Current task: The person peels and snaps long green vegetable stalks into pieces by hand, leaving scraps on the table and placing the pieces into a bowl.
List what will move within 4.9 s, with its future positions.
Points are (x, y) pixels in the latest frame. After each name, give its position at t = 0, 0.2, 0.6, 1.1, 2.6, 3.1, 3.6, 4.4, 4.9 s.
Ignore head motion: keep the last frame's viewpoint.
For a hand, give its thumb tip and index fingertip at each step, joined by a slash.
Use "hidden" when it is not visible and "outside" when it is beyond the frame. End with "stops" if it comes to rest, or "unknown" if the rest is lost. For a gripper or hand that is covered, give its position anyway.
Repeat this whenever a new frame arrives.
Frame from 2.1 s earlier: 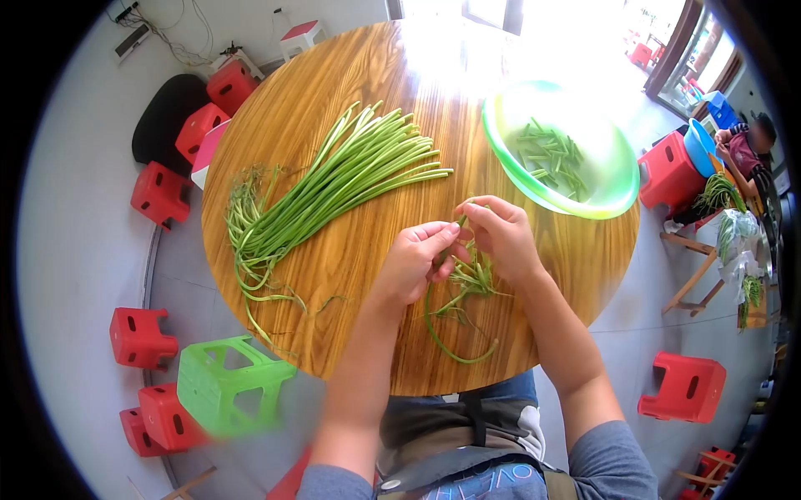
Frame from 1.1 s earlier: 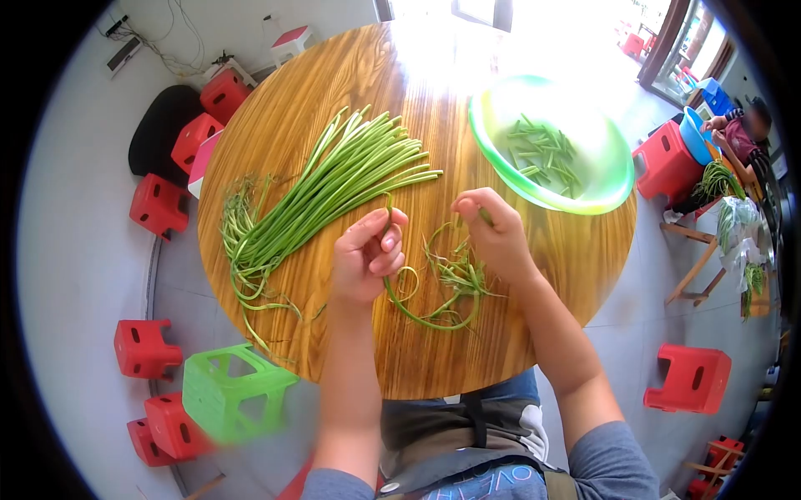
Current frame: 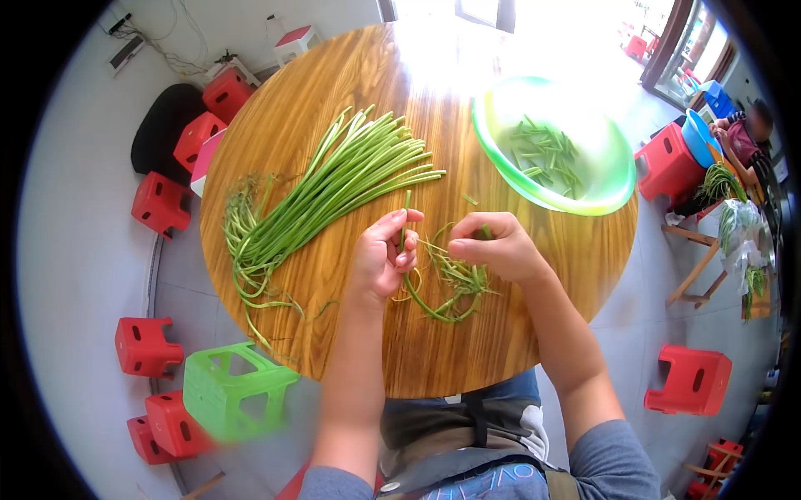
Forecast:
long green garlic scape: (409, 285) (398, 278) (390, 290) (397, 291) (417, 290) (403, 286) (419, 286) (399, 281) (419, 286)
left hand: (399, 213)/(413, 218) (382, 208)/(396, 212) (387, 212)/(405, 221) (396, 215)/(412, 226) (432, 229)/(445, 240) (393, 211)/(412, 218) (432, 228)/(446, 230) (382, 210)/(398, 212) (427, 225)/(442, 233)
right hand: (452, 247)/(453, 245) (497, 220)/(498, 226) (449, 251)/(456, 245) (455, 217)/(459, 237) (448, 225)/(451, 214) (485, 195)/(479, 203) (452, 214)/(451, 218) (444, 250)/(457, 245) (457, 207)/(446, 225)

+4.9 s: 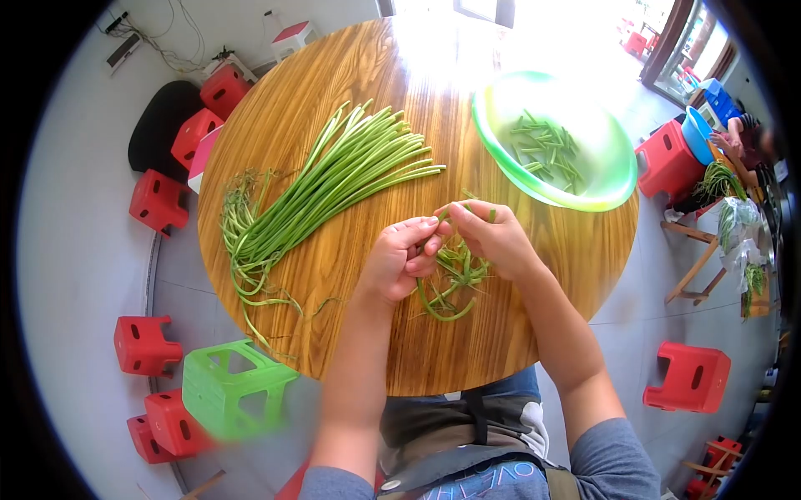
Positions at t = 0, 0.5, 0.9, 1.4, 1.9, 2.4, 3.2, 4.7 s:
long green garlic scape: (419, 282) (434, 272) (428, 274) (411, 277) (421, 273) (442, 272) (410, 274) (438, 246)
left hand: (427, 221)/(442, 229) (444, 232)/(459, 241) (434, 228)/(445, 242) (390, 214)/(401, 224) (419, 224)/(447, 226) (447, 236)/(461, 241) (395, 200)/(416, 199) (435, 217)/(454, 223)
right hand: (457, 203)/(447, 221) (473, 196)/(469, 201) (439, 237)/(435, 229) (452, 222)/(456, 219) (535, 128)/(541, 116) (472, 228)/(471, 218) (484, 273)/(478, 254) (463, 202)/(463, 196)

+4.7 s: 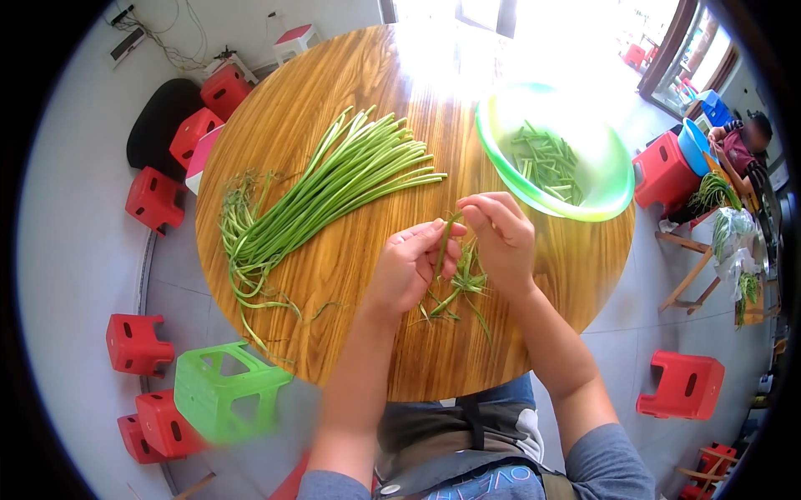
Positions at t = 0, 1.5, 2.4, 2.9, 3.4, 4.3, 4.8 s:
long green garlic scape: (442, 252) (370, 227) (453, 246) (429, 255) (403, 232) (448, 224) (363, 204)
left hand: (439, 224)/(457, 230) (351, 201)/(365, 193) (448, 240)/(466, 246) (436, 234)/(448, 242) (392, 209)/(414, 215) (444, 228)/(454, 225) (353, 202)/(369, 192)
right hand: (467, 210)/(467, 204) (465, 251)/(459, 244) (472, 205)/(461, 211) (453, 239)/(441, 229) (480, 197)/(471, 206) (460, 219)/(462, 211) (445, 262)/(450, 263)

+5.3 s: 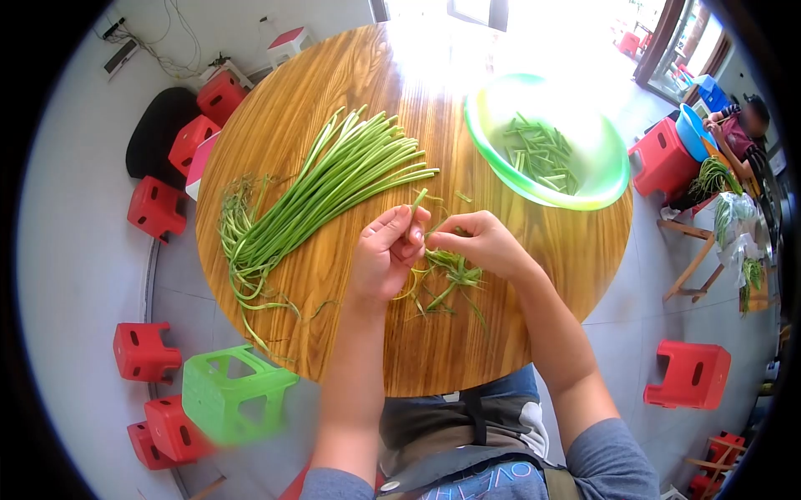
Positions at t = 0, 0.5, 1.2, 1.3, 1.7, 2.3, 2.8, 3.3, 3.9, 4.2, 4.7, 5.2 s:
long green garlic scape: (416, 206) (447, 215) (454, 221) (453, 220) (447, 215) (432, 230) (434, 224) hidden hidden hidden hidden hidden
long green garlic scape: hidden hidden hidden hidden hidden hidden hidden hidden hidden hidden (312, 227) (295, 247)
left hand: (401, 208)/(421, 212) (435, 224)/(453, 233) (444, 236)/(455, 238) (444, 230)/(455, 236) (438, 219)/(451, 221) (438, 227)/(442, 243) (425, 225)/(432, 238) (424, 230)/(418, 224) (405, 219)/(405, 222) (417, 231)/(418, 224) (392, 220)/(394, 211) (330, 209)/(325, 206)
right hand: (436, 234)/(433, 238) (460, 200)/(453, 212) (470, 188)/(464, 204) (470, 190)/(462, 205) (462, 192)/(455, 204) (437, 226)/(439, 218) (440, 219)/(445, 212) (542, 126)/(531, 144) (433, 207)/(433, 198) (425, 264)/(426, 257) (385, 184)/(382, 172) (424, 207)/(409, 201)

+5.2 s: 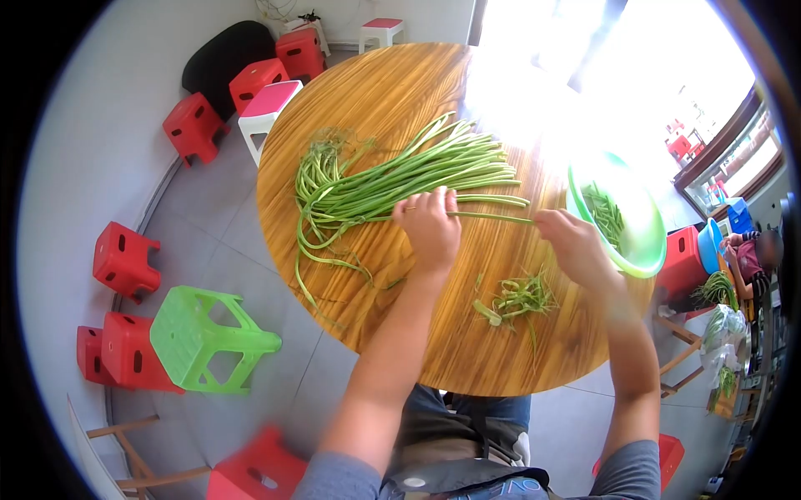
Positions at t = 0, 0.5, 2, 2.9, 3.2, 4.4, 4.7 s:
long green garlic scape: (407, 215) (538, 210) (499, 283) (500, 286) (497, 297) (501, 298) (480, 291)
left hand: (451, 195)/(444, 190) (400, 180)/(402, 185) (543, 238)/(541, 242) (535, 238)/(536, 251) (527, 224)/(536, 233) (528, 231)/(536, 242) (502, 207)/(514, 211)
right hand: (549, 228)/(541, 218) (703, 240)/(697, 224) (559, 226)/(551, 224) (543, 244)/(547, 231) (556, 231)/(555, 228) (548, 237)/(554, 234) (522, 274)/(516, 269)

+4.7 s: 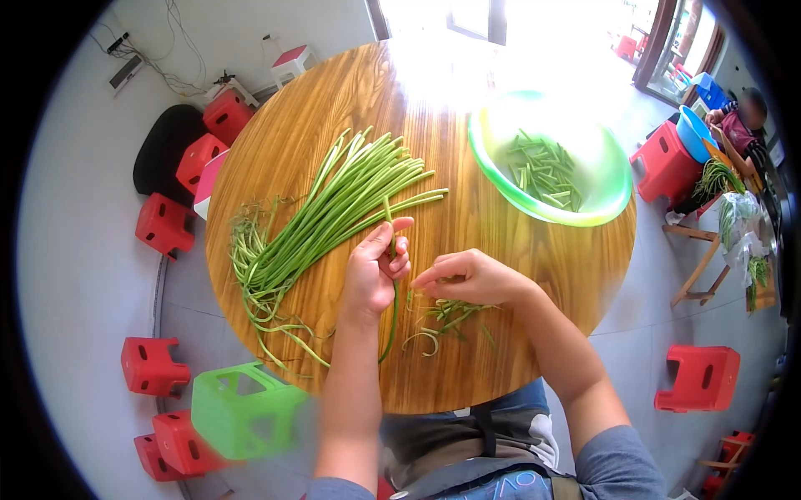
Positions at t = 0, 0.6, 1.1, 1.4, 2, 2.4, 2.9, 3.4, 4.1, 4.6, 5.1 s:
long green garlic scape: (394, 319) (409, 323) (407, 323) (412, 325) (412, 322) (409, 319) (413, 321) (414, 319) (406, 322) (406, 313) (396, 310)
left hand: (386, 226)/(405, 222) (442, 252)/(453, 263) (427, 246)/(437, 256) (436, 240)/(452, 244) (441, 252)/(454, 257) (438, 253)/(447, 264) (438, 249)/(447, 261) (420, 239)/(434, 248) (441, 248)/(450, 243) (364, 223)/(376, 212) (398, 230)/(406, 211)
right hand: (430, 288)/(425, 283) (456, 227)/(451, 228) (436, 264)/(428, 253) (461, 239)/(454, 232) (457, 220)/(448, 225) (459, 219)/(451, 222) (459, 224)/(450, 230) (449, 234)/(451, 229) (458, 228)/(452, 227) (440, 302)/(435, 295) (434, 284)/(438, 276)

